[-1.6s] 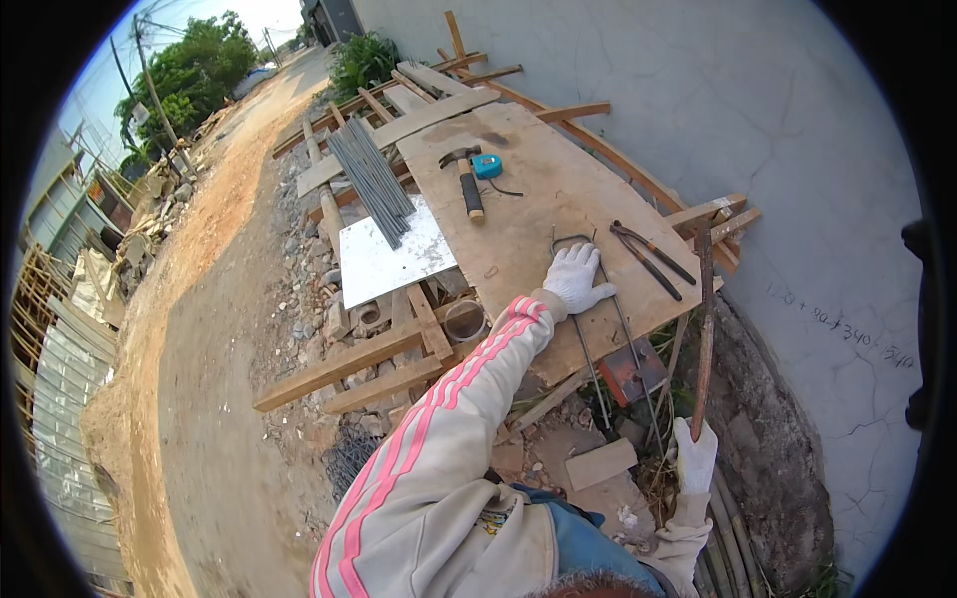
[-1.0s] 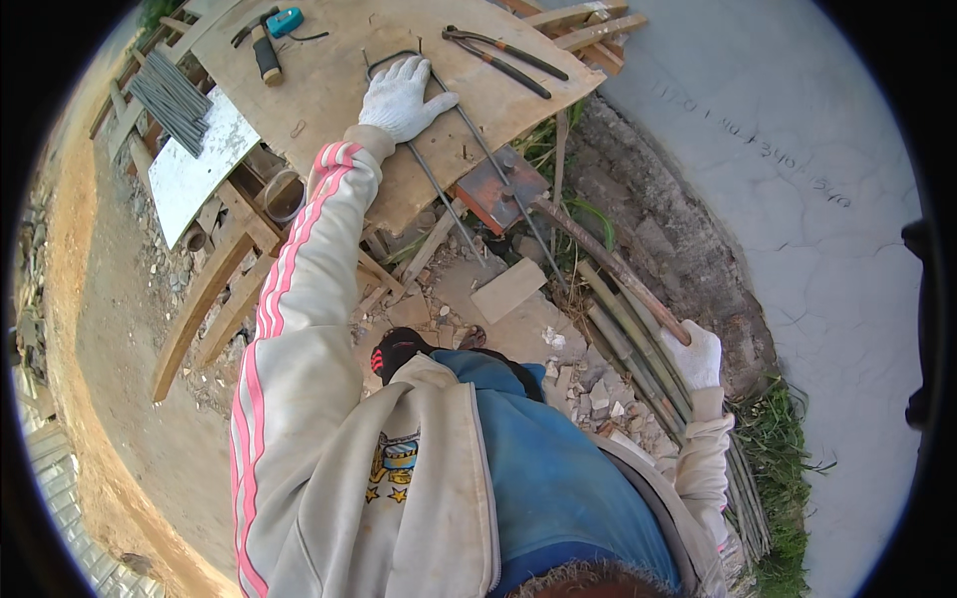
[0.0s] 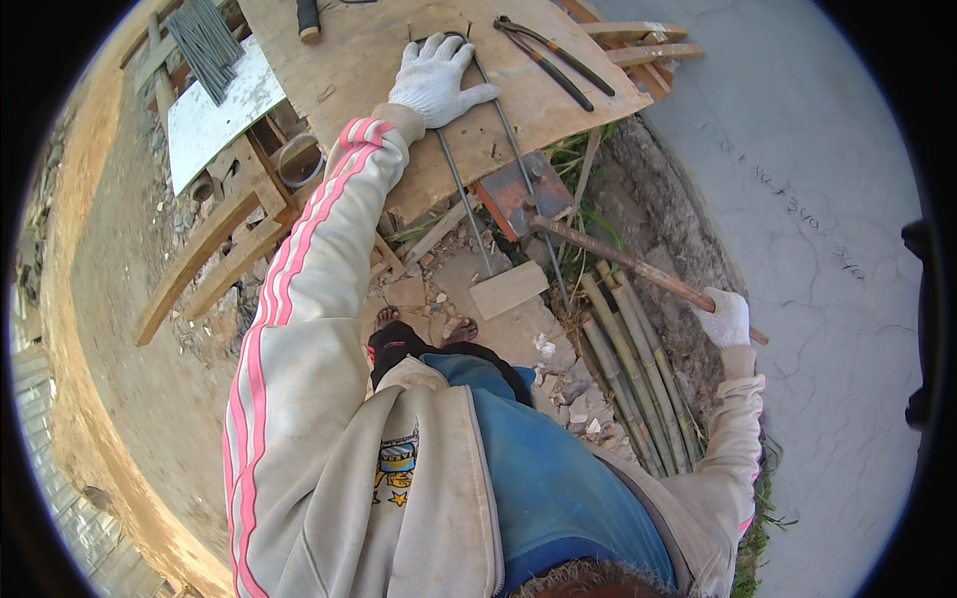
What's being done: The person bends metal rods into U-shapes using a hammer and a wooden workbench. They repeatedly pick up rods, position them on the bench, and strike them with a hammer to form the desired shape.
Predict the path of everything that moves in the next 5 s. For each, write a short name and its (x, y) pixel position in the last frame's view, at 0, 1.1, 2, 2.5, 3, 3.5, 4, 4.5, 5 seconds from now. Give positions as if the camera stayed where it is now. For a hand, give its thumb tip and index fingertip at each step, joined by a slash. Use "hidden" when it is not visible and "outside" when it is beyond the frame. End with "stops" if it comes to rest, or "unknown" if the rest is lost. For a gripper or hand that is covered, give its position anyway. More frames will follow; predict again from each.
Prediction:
bent steel rebar rod: (510, 135) (514, 135) (511, 132) (520, 130) (532, 132) (537, 132) (536, 136) stops
long rusty rebar bending bar: (650, 274) (659, 265) (647, 274) (641, 305) (611, 341) (590, 346) (611, 358) (599, 355) (596, 353)
left hand: (493, 90)/(467, 42) (495, 88)/(467, 41) (496, 90)/(471, 42) (502, 93)/(475, 42) (511, 90)/(482, 42) (518, 100)/(500, 53) stops
right hand: (694, 304)/(705, 305) (699, 283)/(713, 292) (688, 305)/(698, 308) (672, 355)/(680, 356) (608, 399)/(625, 411) (563, 403)/(576, 417) (604, 422)/(617, 441) (588, 411)/(599, 424) (588, 410)/(604, 427)

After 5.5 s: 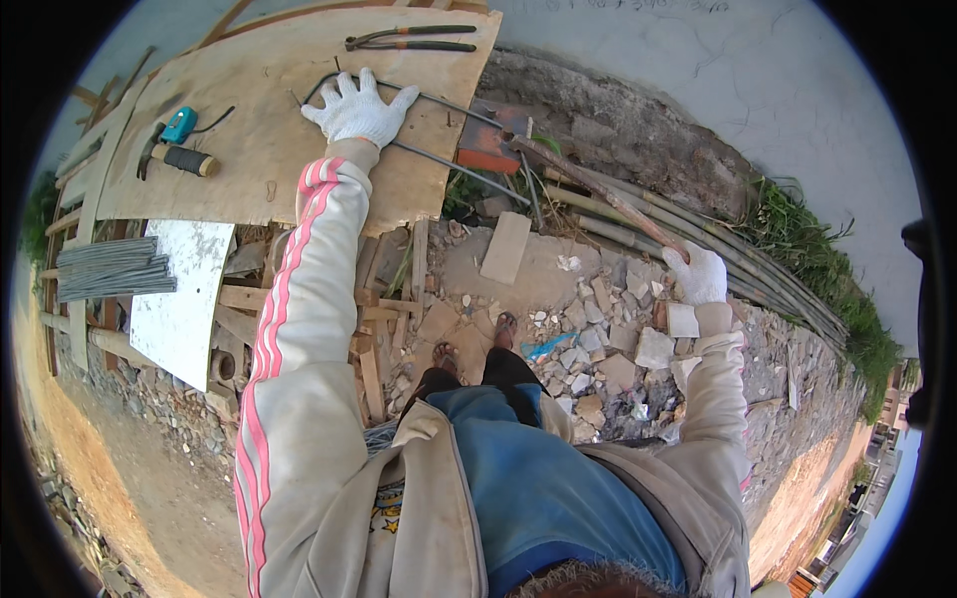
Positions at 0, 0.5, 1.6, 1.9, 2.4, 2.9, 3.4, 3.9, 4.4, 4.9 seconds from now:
bent steel rebar rod: (447, 105) (450, 102) (454, 101) (457, 100) (461, 97) (464, 98) (456, 97) (449, 97) (421, 90) (410, 102)
long rusty rebar bending bar: (628, 209) (632, 218) (643, 226) (645, 228) (624, 272) (615, 291) (597, 294) (599, 294) (594, 254) (565, 215)
right hand: (662, 250)/(683, 259) (662, 261)/(681, 268) (667, 265)/(687, 275) (663, 265)/(685, 276) (628, 304)/(650, 320) (616, 322)/(635, 342) (599, 341)/(618, 360) (609, 339)/(624, 350) (567, 295)/(581, 295) (586, 252)/(583, 256)

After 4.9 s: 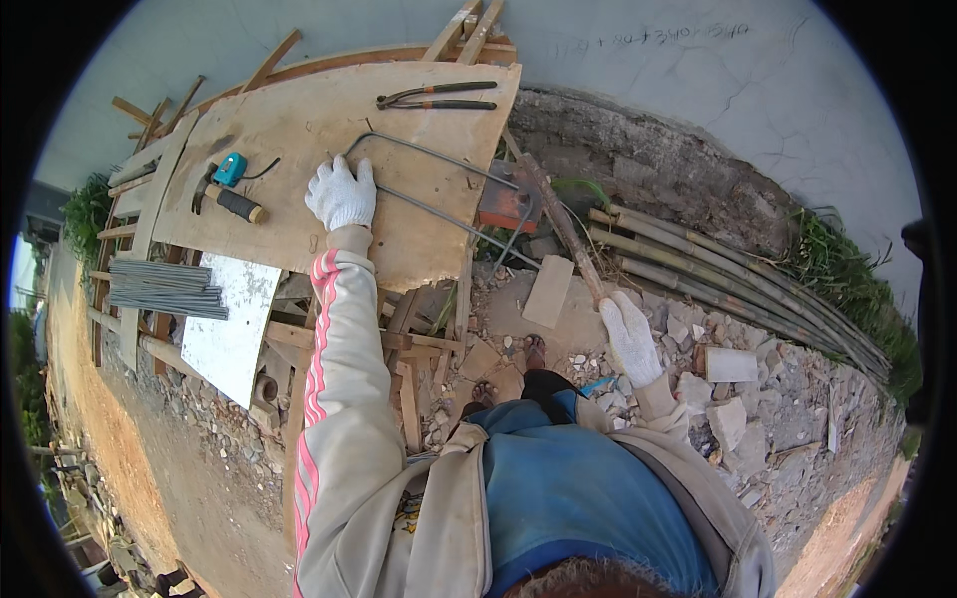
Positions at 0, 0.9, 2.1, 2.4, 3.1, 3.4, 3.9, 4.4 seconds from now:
bent steel rebar rod: (443, 157) (448, 151) (447, 156) (451, 156) (449, 152) (453, 153) (447, 149) (446, 129)
long rusty rebar bending bar: (586, 269) (605, 307) (568, 331) (594, 324) (558, 336) (588, 332) (512, 236) (525, 233)
left hand: (367, 162)/(340, 160) (406, 184)/(350, 149) (387, 186)/(338, 149) (390, 186)/(338, 152) (394, 184)/(342, 148) (389, 174)/(343, 147) (367, 163)/(340, 156) (337, 127)/(352, 128)
right hand: (604, 306)/(604, 309) (617, 347)/(611, 356) (589, 398)/(577, 404) (622, 379)/(603, 373) (569, 400)/(556, 391) (585, 380)/(599, 390) (489, 247)/(493, 265) (500, 235)/(499, 239)

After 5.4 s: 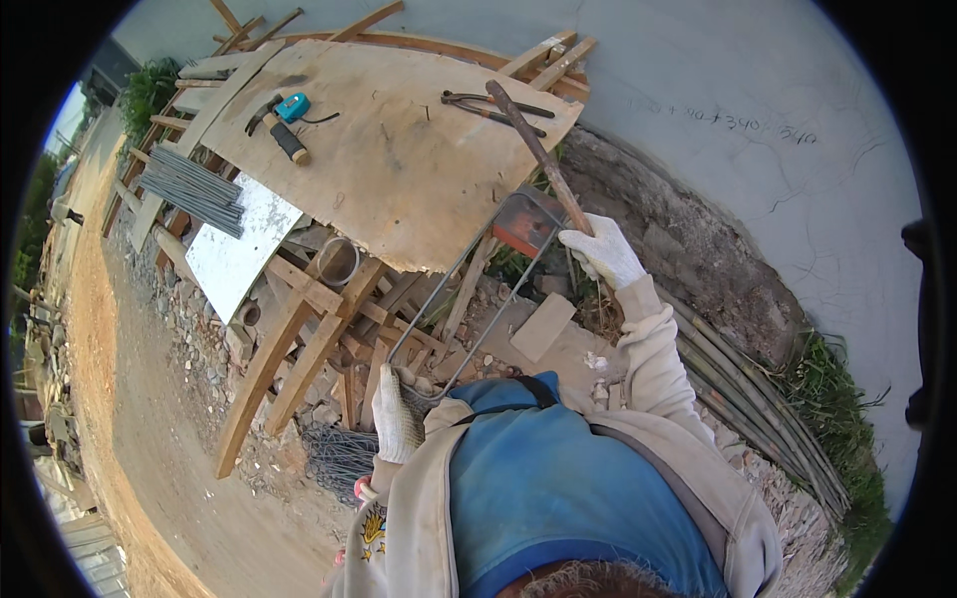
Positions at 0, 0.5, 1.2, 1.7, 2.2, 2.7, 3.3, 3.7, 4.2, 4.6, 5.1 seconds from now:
bent steel rebar rod: (453, 274) (443, 276) (445, 261) (452, 256) (447, 204) (490, 165) (489, 177) (501, 185) (505, 185) (499, 175) (496, 177)
long rusty rebar bending bar: (574, 214) (571, 218) (574, 213) (576, 202) (586, 180) (600, 241) (548, 237) (589, 254) (573, 307) (581, 303) (602, 317)
left hand: (377, 364)/(403, 376) (368, 353)/(392, 363) (356, 330)/(375, 338) (380, 348)/(390, 350) (348, 257)/(347, 249) (394, 148)/(390, 133) (447, 150)/(438, 133) (479, 174)/(446, 144) (490, 172)/(452, 138) (473, 149)/(439, 122) (446, 152)/(427, 131)
right hand: (562, 236)/(572, 240) (557, 240)/(567, 243) (562, 243)/(571, 249) (565, 233)/(571, 232) (587, 225)/(581, 201) (585, 253)/(586, 245) (537, 253)/(545, 238) (582, 286)/(587, 277) (566, 338)/(580, 328) (572, 341)/(584, 326) (583, 348)/(594, 343)

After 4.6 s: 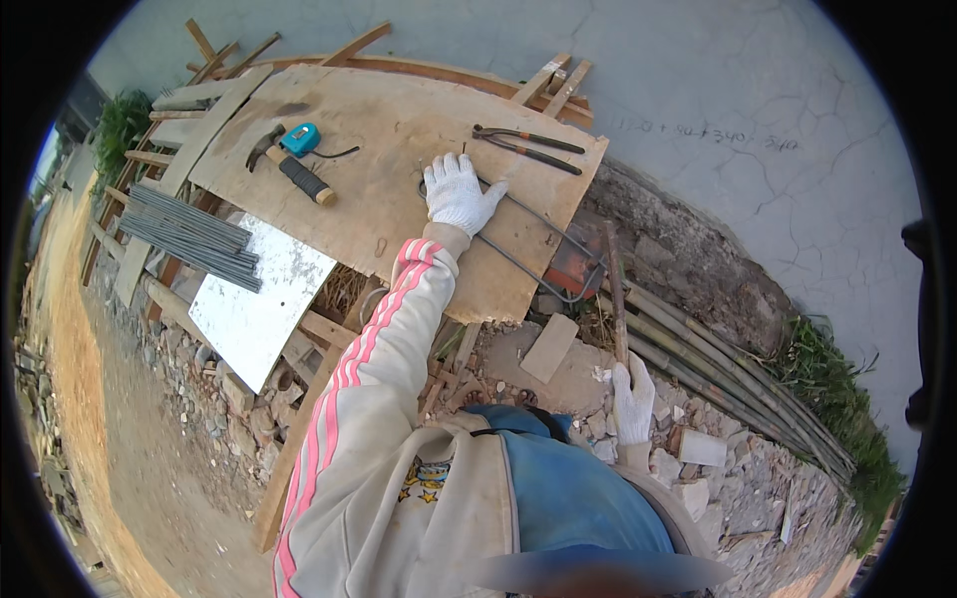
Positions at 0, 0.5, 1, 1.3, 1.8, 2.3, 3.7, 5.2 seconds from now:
long rusty rebar bending bar: (621, 332) (641, 342) (645, 310) (657, 303) (668, 297) (670, 278) (675, 257) (662, 334)
left hand: (504, 186)/(466, 157) (477, 190)/(455, 167) (499, 198)/(463, 176) (502, 200)/(455, 171) (500, 191)/(451, 165) (500, 191)/(452, 162) (499, 191)/(452, 161) (510, 184)/(462, 156)
right hand: (618, 368)/(624, 353) (629, 374)/(635, 366) (645, 335)/(645, 335) (666, 329)/(658, 326) (685, 312)/(684, 308) (678, 285)/(686, 284) (672, 266)/(679, 259) (657, 332)/(667, 339)

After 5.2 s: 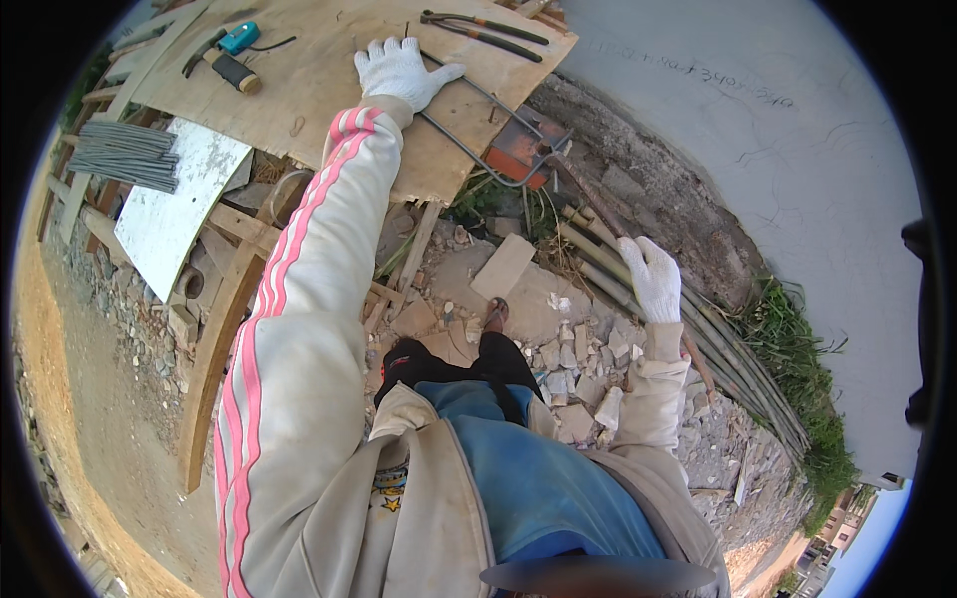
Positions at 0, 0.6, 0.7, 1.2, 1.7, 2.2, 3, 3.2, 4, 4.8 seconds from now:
long rusty rebar bending bar: (628, 247) (592, 282) (598, 308) (593, 336) (586, 334) (577, 345) (514, 354) (486, 342) (447, 301) (437, 309)
right hand: (622, 242)/(633, 255) (590, 299)/(600, 301) (597, 333)/(604, 333) (608, 434)/(606, 447) (599, 425)/(596, 432) (576, 447)/(570, 454) (490, 481)/(466, 479) (442, 466)/(423, 472) (333, 409)/(332, 422) (332, 421)/(331, 435)

